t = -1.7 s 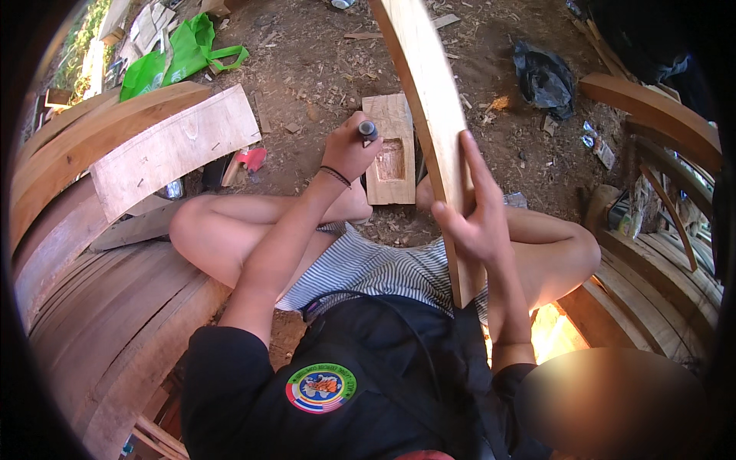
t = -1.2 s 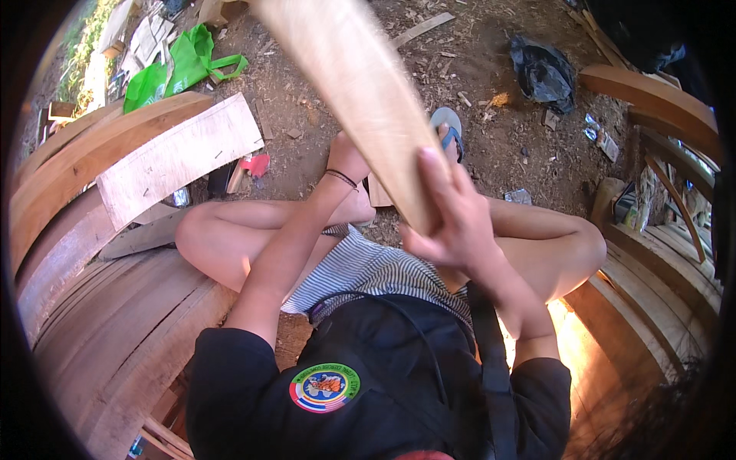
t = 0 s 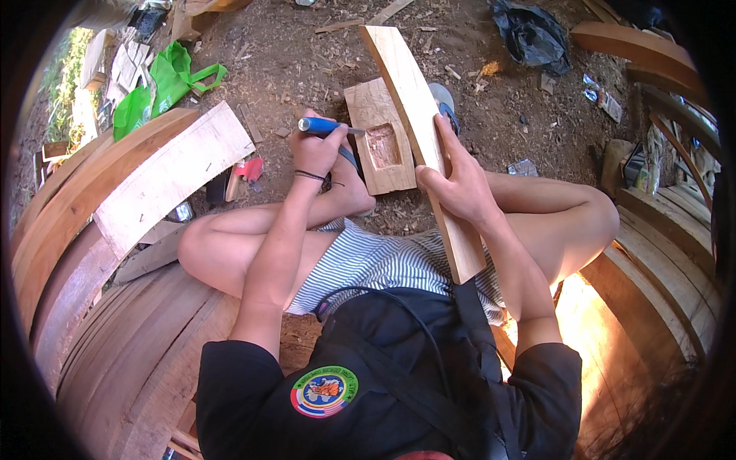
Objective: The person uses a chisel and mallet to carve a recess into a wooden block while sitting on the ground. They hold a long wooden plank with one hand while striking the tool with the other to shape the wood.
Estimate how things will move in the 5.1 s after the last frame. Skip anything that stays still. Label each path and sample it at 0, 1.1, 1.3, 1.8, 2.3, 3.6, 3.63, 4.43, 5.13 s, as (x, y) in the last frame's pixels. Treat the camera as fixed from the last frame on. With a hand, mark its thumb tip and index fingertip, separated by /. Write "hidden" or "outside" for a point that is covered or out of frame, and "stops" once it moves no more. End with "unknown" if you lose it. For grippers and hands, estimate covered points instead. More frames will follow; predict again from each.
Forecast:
blue-handled chisel: (328, 128) (382, 137) (377, 135) (364, 130) (325, 127) (364, 121) (364, 119) (357, 120) (347, 113)
long wooden plank (mallet): (423, 138) (427, 93) (388, 150) (421, 125) (419, 171) (449, 149) (449, 150) (477, 146) (474, 155)
left hand: (343, 126)/(331, 126) (392, 138)/(379, 129) (387, 142)/(380, 128) (378, 132)/(368, 121) (329, 122)/(325, 127) (383, 124)/(377, 124) (383, 123)/(377, 123) (370, 122)/(363, 114) (358, 116)/(344, 104)
right hand: (427, 172)/(445, 116) (447, 219)/(459, 135) (419, 227)/(428, 158) (435, 193)/(447, 135) (416, 196)/(423, 156) (451, 141)/(436, 144) (450, 142)/(435, 145) (486, 125)/(459, 143) (477, 126)/(457, 143)

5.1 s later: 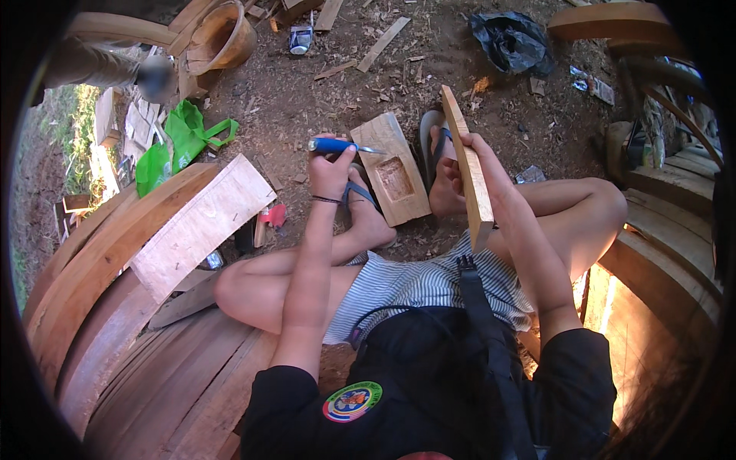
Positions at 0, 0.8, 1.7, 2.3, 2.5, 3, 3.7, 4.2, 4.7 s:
blue-handled chisel: (342, 146) (348, 150) (356, 156) (359, 156) (360, 156) (367, 157) (374, 163) (373, 159) (381, 162)
long wooden plank (mallet): (468, 163) (464, 168) (455, 159) (450, 162) (450, 163) (453, 164) (450, 164) (449, 162) (448, 178)
left hand: (352, 147)/(337, 138) (362, 148)/(347, 148) (372, 149)/(351, 155) (376, 150)/(358, 154) (378, 152)/(364, 146) (385, 159)/(377, 151) (392, 166)/(383, 163) (391, 163)/(381, 160) (397, 170)/(386, 163)
right hand: (465, 134)/(450, 154) (457, 142)/(451, 146) (450, 157)/(445, 153) (451, 164)/(446, 149) (450, 165)/(446, 147) (451, 166)/(449, 148) (449, 167)/(448, 148) (450, 169)/(447, 152) (449, 169)/(434, 179)

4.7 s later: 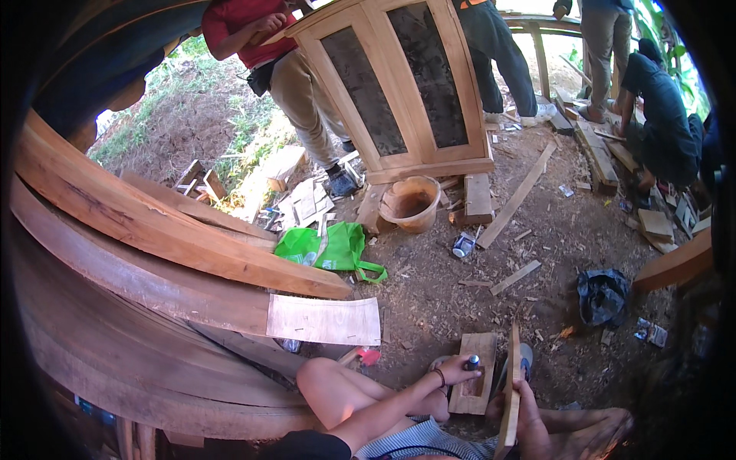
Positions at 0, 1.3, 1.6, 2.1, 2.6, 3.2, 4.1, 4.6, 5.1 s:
blue-handled chisel: (471, 363) (473, 361) (470, 360) (464, 349) (458, 351) (470, 352) (472, 379) (471, 366) (466, 352)
long wooden plank (mallet): (512, 389) (521, 362) (528, 369) (531, 395) (518, 388) (514, 392) stops
left hand: (480, 373)/(474, 366) (481, 368)/(481, 362) (479, 368)/(478, 362) (475, 356)/(473, 349) (474, 355)/(469, 351) (482, 358)/(476, 353) (483, 386)/(473, 384) (484, 371)/(473, 371) (476, 352)/(467, 357)
right hand: (516, 383)/(502, 387) (558, 387)/(507, 383) (549, 388)/(509, 380) (542, 375)/(522, 379) (532, 378)/(515, 384) (516, 383)/(509, 387) stops

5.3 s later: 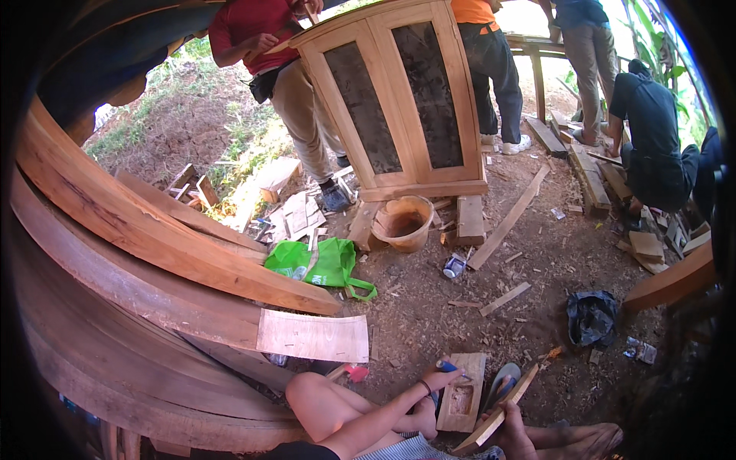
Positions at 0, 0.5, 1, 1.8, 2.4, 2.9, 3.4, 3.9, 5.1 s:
left hand: (463, 370)/(453, 372) (463, 372)/(455, 369) (460, 375)/(457, 366) (460, 373)/(457, 365) (452, 366)/(446, 358) (452, 364)/(446, 357) (456, 366)/(451, 355) (464, 378)/(463, 365) (453, 374)/(452, 359)
right hand: (503, 405)/(498, 406) (502, 405)/(499, 405) (500, 409)/(498, 408) (498, 406)/(498, 404) (491, 412)/(501, 405) (487, 413)/(499, 405) (484, 411)/(499, 401) (490, 412)/(498, 406) (493, 408)/(502, 401)

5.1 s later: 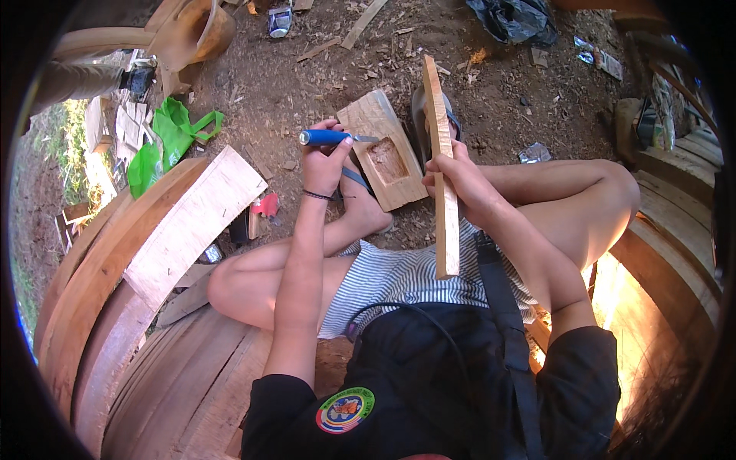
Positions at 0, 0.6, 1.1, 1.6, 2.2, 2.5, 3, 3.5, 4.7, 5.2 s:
blue-handled chisel: (335, 137) (328, 135) (332, 138) (336, 137) (361, 129) (359, 120) (356, 131) (362, 126) (367, 124) hidden
long wooden plank (mallet): (443, 161) (442, 161) (442, 162) (445, 162) (377, 91) (376, 79) (355, 141) (346, 109) (343, 122) (356, 130)
left hand: (349, 139)/(335, 123) (345, 135)/(335, 133) (350, 138)/(339, 139) (354, 137)/(341, 137) (373, 136)/(355, 128) (370, 125)/(354, 119) (368, 121)/(357, 110) (379, 127)/(367, 121) (381, 129)/(366, 107) (380, 128)/(374, 114)
right hand: (431, 163)/(439, 144) (429, 164)/(439, 143) (430, 164)/(440, 144) (432, 164)/(441, 145) (438, 203)/(403, 121) (424, 194)/(380, 119) (410, 196)/(374, 146) (393, 195)/(383, 127) (406, 189)/(392, 135) (409, 204)/(398, 142)

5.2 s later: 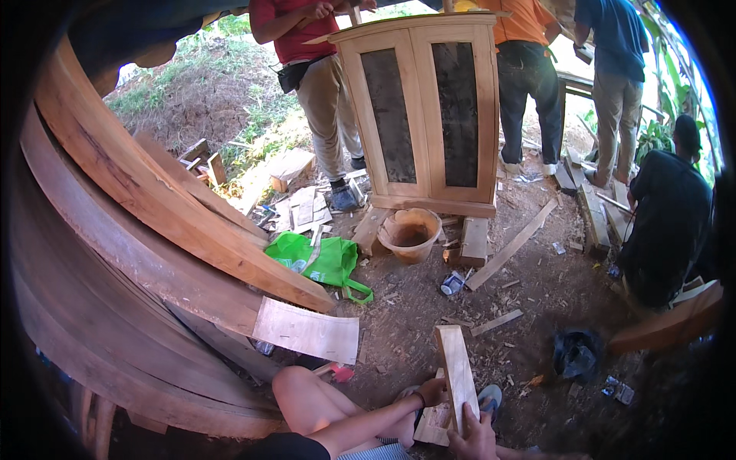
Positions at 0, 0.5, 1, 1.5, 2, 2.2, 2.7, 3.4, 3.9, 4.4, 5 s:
blue-handled chisel: hidden hidden hidden hidden (454, 382) (454, 390) (452, 373) (428, 375) (431, 375) (433, 379) (440, 383)
long wooden plank (mallet): (460, 385) (463, 379) (465, 376) (468, 382) (480, 399) (483, 403) (483, 410) (474, 427) (473, 428) (474, 427) (488, 402)
left hand: (451, 393)/(454, 383) (459, 393)/(460, 381) (457, 388)/(457, 373) (458, 394)/(456, 377) (464, 388)/(462, 379) (469, 390)/(459, 392) (466, 372)/(458, 376) (441, 374)/(433, 374) (438, 380)/(435, 373) (440, 383)/(435, 378) (447, 393)/(445, 381)
right hand: (453, 434)/(473, 403) (463, 435)/(477, 406) (481, 430)/(490, 394) (474, 426)/(488, 396) (466, 415)/(474, 402) (468, 414)/(472, 405) (479, 418)/(478, 413) (471, 424)/(478, 415) (469, 425)/(482, 418) (469, 425)/(482, 419) (470, 428)/(495, 404)

